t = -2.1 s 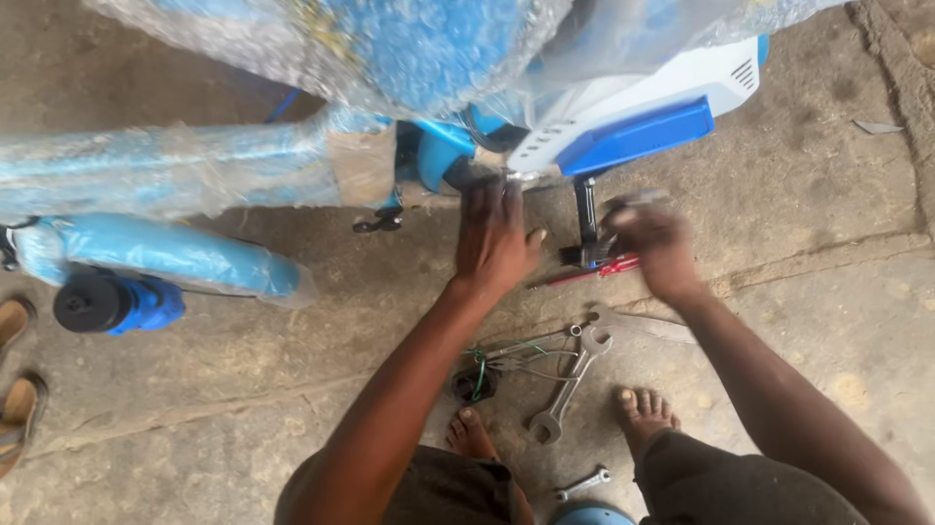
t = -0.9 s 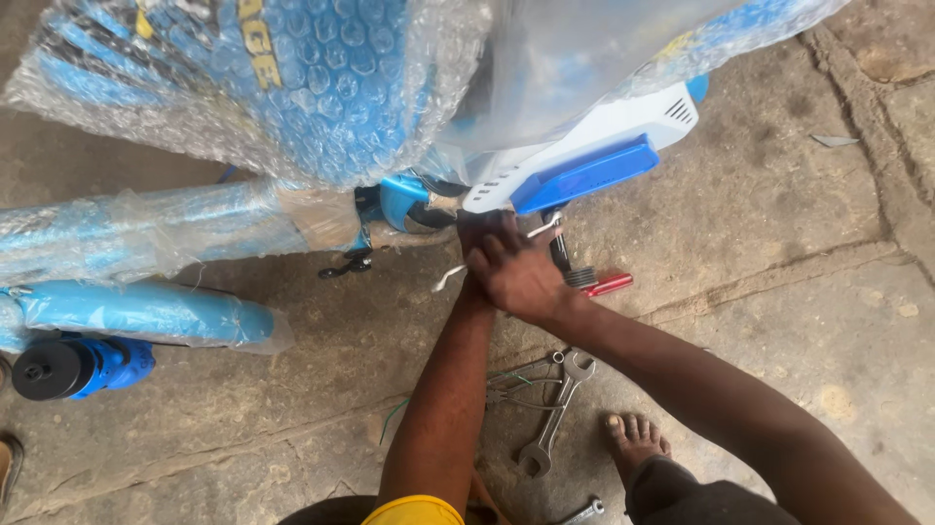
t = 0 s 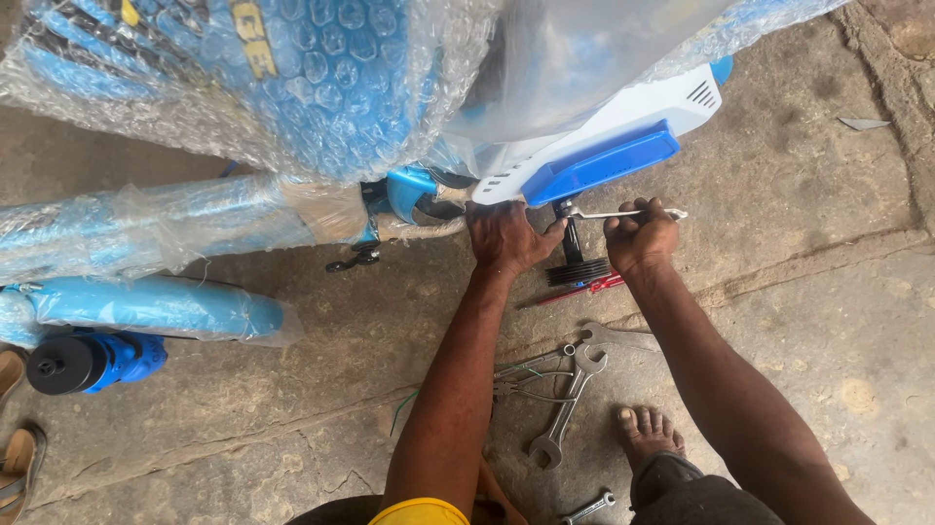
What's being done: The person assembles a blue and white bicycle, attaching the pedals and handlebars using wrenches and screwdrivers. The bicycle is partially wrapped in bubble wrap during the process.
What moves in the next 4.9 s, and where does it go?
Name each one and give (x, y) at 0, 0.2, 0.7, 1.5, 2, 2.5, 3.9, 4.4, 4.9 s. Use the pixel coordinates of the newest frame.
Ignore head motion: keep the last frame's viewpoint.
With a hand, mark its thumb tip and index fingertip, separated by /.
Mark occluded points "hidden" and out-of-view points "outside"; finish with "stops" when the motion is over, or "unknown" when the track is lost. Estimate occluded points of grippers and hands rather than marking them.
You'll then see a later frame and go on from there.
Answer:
blue and white bicycle: (380, 178) (378, 176) (377, 176) (377, 176) (375, 179) (380, 180) (333, 193) (356, 239) (393, 309)
long offset ring spanner: (625, 214) (624, 213) (505, 244) (640, 198) (518, 257) (570, 383) stops
left hand: (564, 229)/(520, 207) (566, 223)/(520, 204) (560, 215)/(517, 186) (550, 210)/(521, 209) (551, 191)/(519, 186) (547, 197)/(515, 192) (545, 212)/(512, 243) (572, 261)/(538, 267) (602, 319)/(558, 331)
right hand: (660, 195)/(641, 193) (656, 198)/(636, 194) (496, 264)/(485, 253) (690, 181)/(664, 181) (512, 267)/(508, 267) (575, 274)/(579, 234) (647, 290)/(593, 276) (675, 320)/(609, 307) (680, 384)/(645, 372)

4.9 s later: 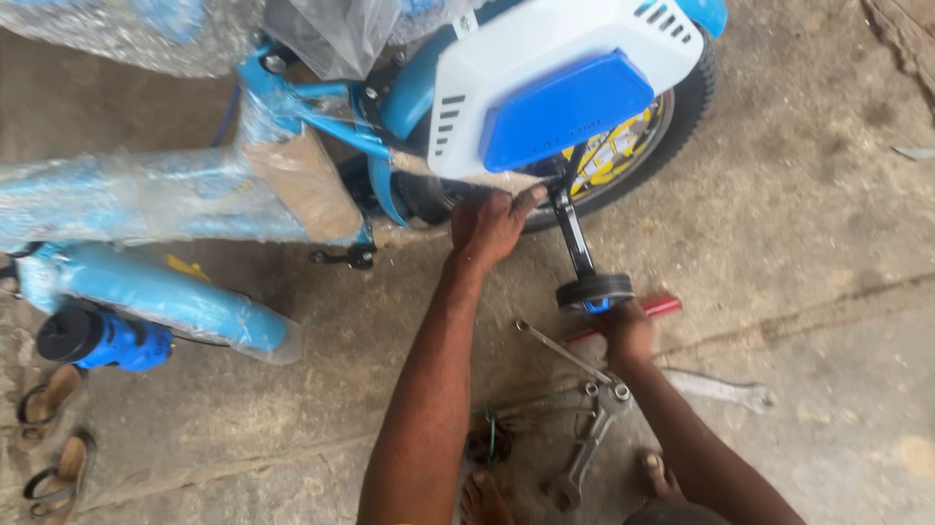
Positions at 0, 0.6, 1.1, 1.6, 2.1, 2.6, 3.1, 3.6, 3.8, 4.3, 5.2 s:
blue and white bicycle: (333, 168) (358, 329) (342, 260) (335, 259) (339, 235) (342, 243) (348, 238) (344, 238) (346, 238) (349, 233) (359, 223)
long offset ring spanner: (570, 356) (550, 409) (587, 419) (636, 314) (647, 256) (619, 292) (591, 276) (602, 265) (610, 274) (664, 266) (670, 249)
left hand: (541, 188)/(509, 220) (538, 349)/(509, 329) (524, 287)/(489, 263) (509, 294)/(482, 268) (522, 296)/(480, 265) (514, 272)/(488, 248) (513, 261)/(515, 225) (519, 263)/(498, 232) (515, 264)/(495, 228) (525, 273)/(501, 238) (533, 271)/(497, 239)
right hand: (630, 273)/(599, 268) (546, 496)/(548, 462) (552, 464)/(553, 453) (580, 346)/(586, 339) (588, 292)/(602, 284) (568, 321)/(569, 306) (537, 296)/(544, 283) (547, 291)/(553, 278) (559, 298)/(561, 288) (593, 299)/(588, 291) (620, 263)/(610, 263)

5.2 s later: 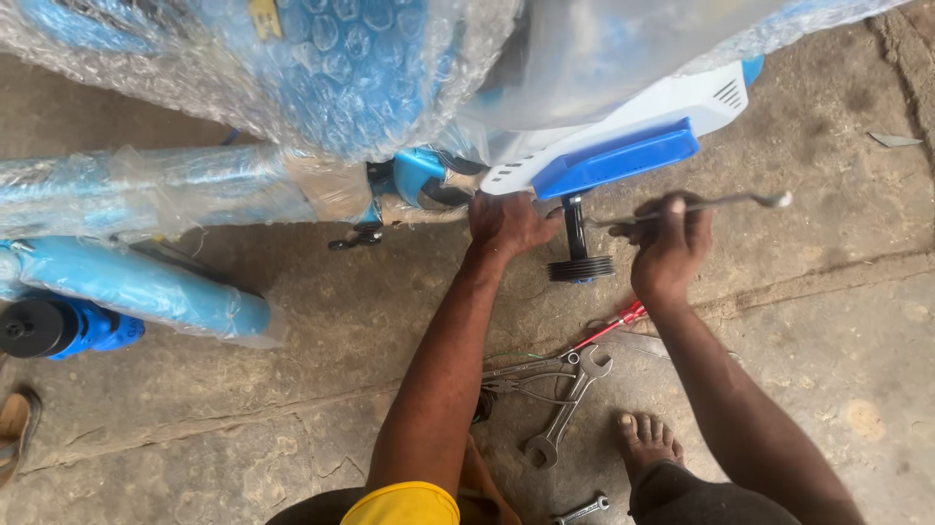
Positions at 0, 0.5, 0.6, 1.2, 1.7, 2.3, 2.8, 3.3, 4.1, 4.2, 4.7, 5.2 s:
blue and white bicycle: (380, 163) (384, 166) (383, 165) (385, 167) (392, 164) (386, 169) (368, 180) (390, 172) (396, 147) (397, 142) (392, 160) (383, 151)
long offset ring spanner: (687, 206) (666, 197) (655, 183) (671, 179) (631, 207) (655, 203) (636, 220) (685, 179) (692, 174) (698, 171) (663, 190) (690, 175)
left hand: (566, 218)/(524, 186) (584, 210)/(537, 166) (578, 209)/(531, 162) (577, 199)/(531, 167) (595, 203)/(547, 162) (585, 213)/(536, 164) (576, 223)/(543, 177) (518, 233)/(490, 186) (537, 233)/(504, 179) (553, 228)/(516, 181) (592, 211)/(540, 168) (588, 207)/(533, 174)
right hand: (675, 200)/(662, 202) (637, 181)/(629, 181) (657, 158)/(642, 163) (664, 168)/(644, 174) (609, 193)/(608, 185) (667, 201)/(680, 217) (585, 218)/(596, 213) (594, 198)/(609, 155) (617, 193)/(629, 168) (619, 193)/(630, 172) (598, 181)/(605, 175) (600, 184)/(613, 154)

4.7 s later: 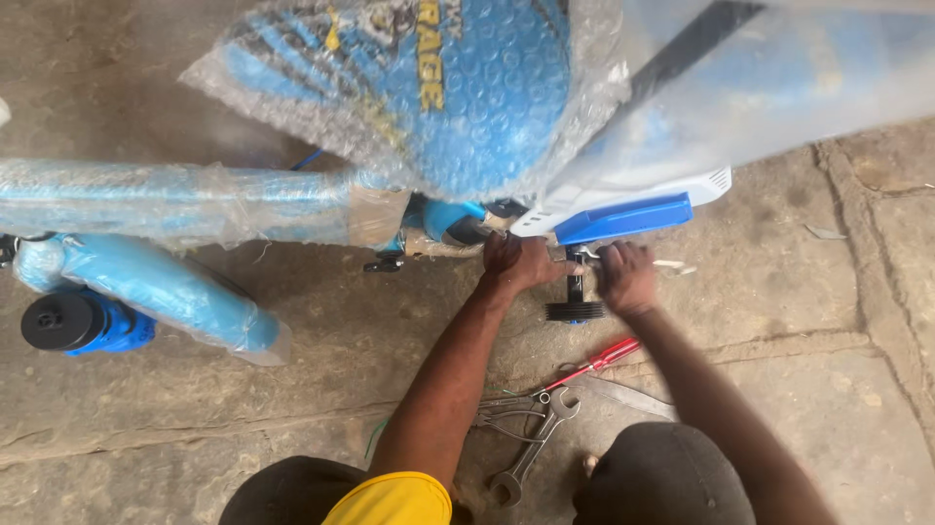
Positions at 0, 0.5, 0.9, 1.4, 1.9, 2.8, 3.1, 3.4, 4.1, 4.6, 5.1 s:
long offset ring spanner: (637, 261) (659, 253) (669, 260) (662, 270) (669, 259) (660, 259) (648, 260) (644, 261) (660, 261) (660, 264) (633, 272)
left hand: (577, 270)/(535, 227) (574, 266)/(529, 232) (577, 269)/(546, 218) (582, 265)/(547, 216) (579, 265)/(550, 223) (577, 266)/(547, 222) (581, 261)/(562, 228) (584, 268)/(555, 230) (584, 269)/(545, 245) (577, 272)/(544, 226) (580, 268)/(545, 234)
right hand: (585, 247)/(591, 243) (587, 250)/(600, 228) (612, 257)/(625, 243) (609, 271)/(632, 264) (616, 266)/(622, 247) (642, 255)/(661, 259) (661, 257)/(669, 259) (640, 251)/(637, 233) (628, 269)/(646, 268) (656, 260)/(651, 252) (630, 276)/(617, 268)

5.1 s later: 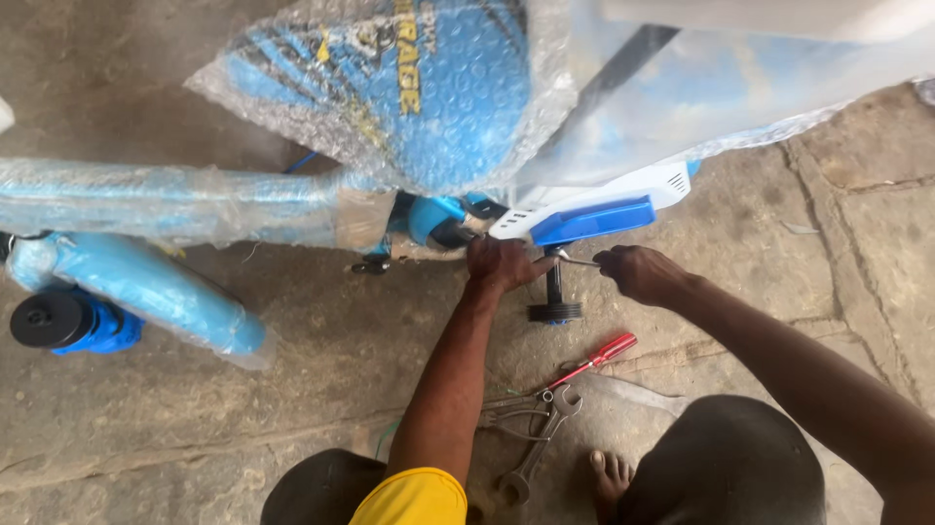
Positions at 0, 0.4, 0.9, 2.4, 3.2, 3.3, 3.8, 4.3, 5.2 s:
blue and white bicycle: (397, 204) (398, 206) (399, 211) (400, 204) (384, 196) (381, 194) (363, 209) (372, 181) (432, 239)
long offset ring spanner: (606, 264) (636, 253) (638, 254) (636, 252) (637, 265) (637, 286) (510, 331) stops
left hand: (557, 262)/(524, 232) (556, 261)/(522, 238) (559, 269)/(529, 236) (558, 264)/(529, 228) (533, 282)/(517, 238) (510, 294)/(498, 253) (386, 258)/(348, 238) (414, 227)/(397, 246) (504, 263)/(488, 298)
right hand: (603, 267)/(591, 261) (604, 256)/(606, 249) (641, 254)/(660, 260) (629, 262)/(653, 261) (629, 275)/(651, 268) (637, 292)/(648, 280) (530, 312)/(538, 296) (508, 357)/(510, 353) (457, 452)/(438, 436)

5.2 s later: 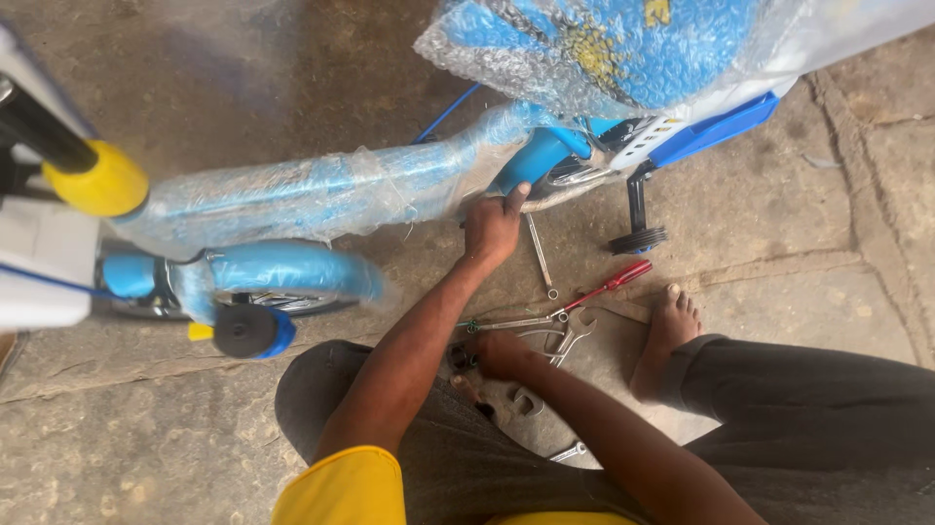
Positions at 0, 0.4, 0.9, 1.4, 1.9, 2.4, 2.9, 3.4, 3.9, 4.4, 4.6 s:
blue and white bicycle: (460, 163) (449, 167) (442, 168) (448, 156) (464, 164) (452, 172) (452, 172) (456, 169) (454, 173) stops
black bicycle pedal: (466, 354) (465, 359) (478, 355) (477, 350) (470, 355) (494, 349) (599, 254) (533, 274) (518, 270) (528, 267) (532, 264)
green wire tie: (466, 325) (466, 325) (466, 325) (452, 332) (451, 331) (478, 337) (636, 225) (616, 235) stops
left hand: (532, 177)/(514, 217) (514, 200)/(494, 215) (480, 229)/(470, 228) (337, 514)/(425, 486) outside (517, 309)/(487, 251) (521, 253)/(507, 240) (511, 234)/(519, 235) (498, 234)/(503, 237) (501, 244)/(506, 241) (512, 250)/(510, 257)
right hand: (480, 365)/(462, 353) (473, 384)/(458, 360) (479, 362)/(472, 350) (479, 350)/(479, 344) (470, 373)/(464, 330) (493, 382)/(494, 347) (602, 232)/(605, 209) (544, 265)/(562, 242) (528, 271)/(533, 258) (532, 266)/(531, 255) (522, 270)/(544, 250)

